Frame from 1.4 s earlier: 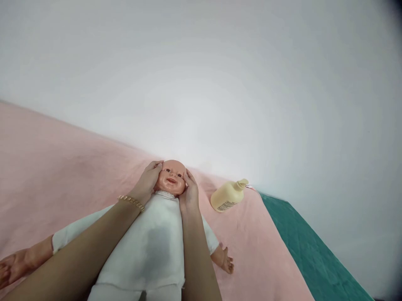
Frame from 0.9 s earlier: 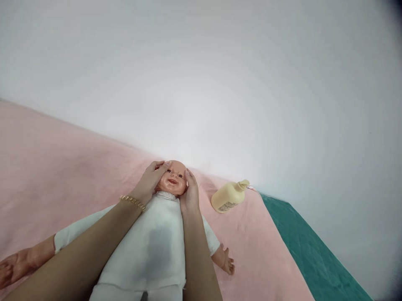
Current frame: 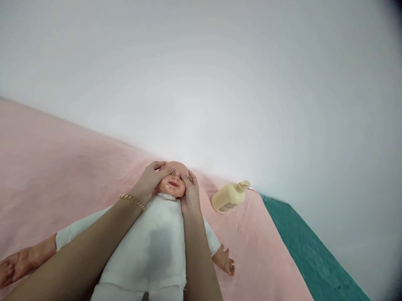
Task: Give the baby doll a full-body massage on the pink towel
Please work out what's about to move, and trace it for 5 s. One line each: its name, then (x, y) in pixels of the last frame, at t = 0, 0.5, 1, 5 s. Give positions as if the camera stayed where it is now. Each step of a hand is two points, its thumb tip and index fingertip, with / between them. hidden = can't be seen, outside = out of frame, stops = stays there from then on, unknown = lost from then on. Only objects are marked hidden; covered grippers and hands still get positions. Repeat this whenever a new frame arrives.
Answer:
left hand: (175, 167)/(168, 164) (172, 164)/(170, 164) (166, 165)/(168, 162) unknown
right hand: (183, 173)/(187, 171) (186, 173)/(188, 171) (186, 175)/(188, 170) (181, 184)/(187, 173)

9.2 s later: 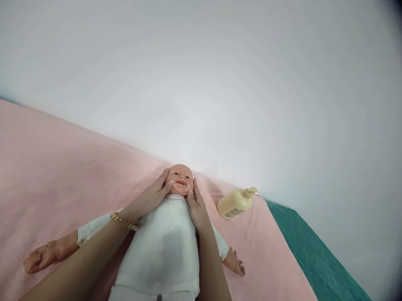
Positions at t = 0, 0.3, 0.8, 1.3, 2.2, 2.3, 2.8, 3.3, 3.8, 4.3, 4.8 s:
left hand: (172, 179)/(168, 168) (175, 181)/(168, 168) (178, 189)/(174, 169) unknown
right hand: (190, 187)/(195, 179) (191, 187)/(194, 178) (182, 190)/(194, 177) (183, 190)/(194, 177) (191, 187)/(195, 178) (190, 187)/(195, 178) (186, 188)/(194, 178) (183, 190)/(194, 178) (191, 188)/(195, 178) (190, 187)/(195, 178) (181, 191)/(195, 178)

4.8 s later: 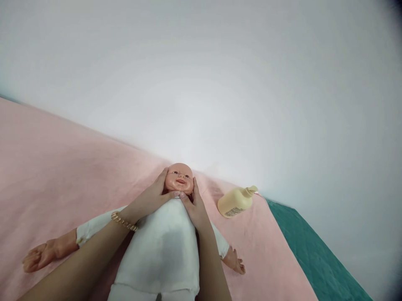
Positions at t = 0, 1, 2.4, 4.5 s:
right hand: (181, 190)/(195, 177) (187, 189)/(195, 177) (204, 193)/(204, 179) (248, 214)/(260, 190)

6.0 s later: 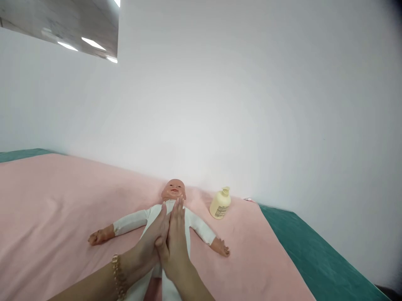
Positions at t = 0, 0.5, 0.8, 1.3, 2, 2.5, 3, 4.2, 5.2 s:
right hand: (159, 241)/(177, 201) (169, 230)/(178, 199) (171, 232)/(157, 225) (176, 221)/(178, 209) (181, 218)/(182, 207) (161, 237)/(157, 224) (180, 218)/(181, 208) (181, 219)/(174, 216) (177, 220)/(176, 209)

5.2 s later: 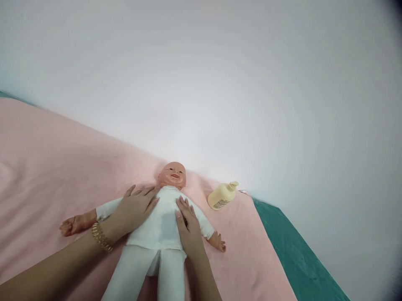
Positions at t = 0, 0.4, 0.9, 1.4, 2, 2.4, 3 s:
left hand: (157, 199)/(160, 189) (175, 232)/(185, 232) (172, 225)/(182, 222) (163, 205)/(168, 195) (154, 199)/(161, 191) stops
right hand: (177, 212)/(176, 199) (180, 211)/(179, 199) (184, 210)/(182, 198) (182, 212)/(181, 199) (167, 233)/(156, 219) (172, 218)/(170, 203) (175, 215)/(177, 199)

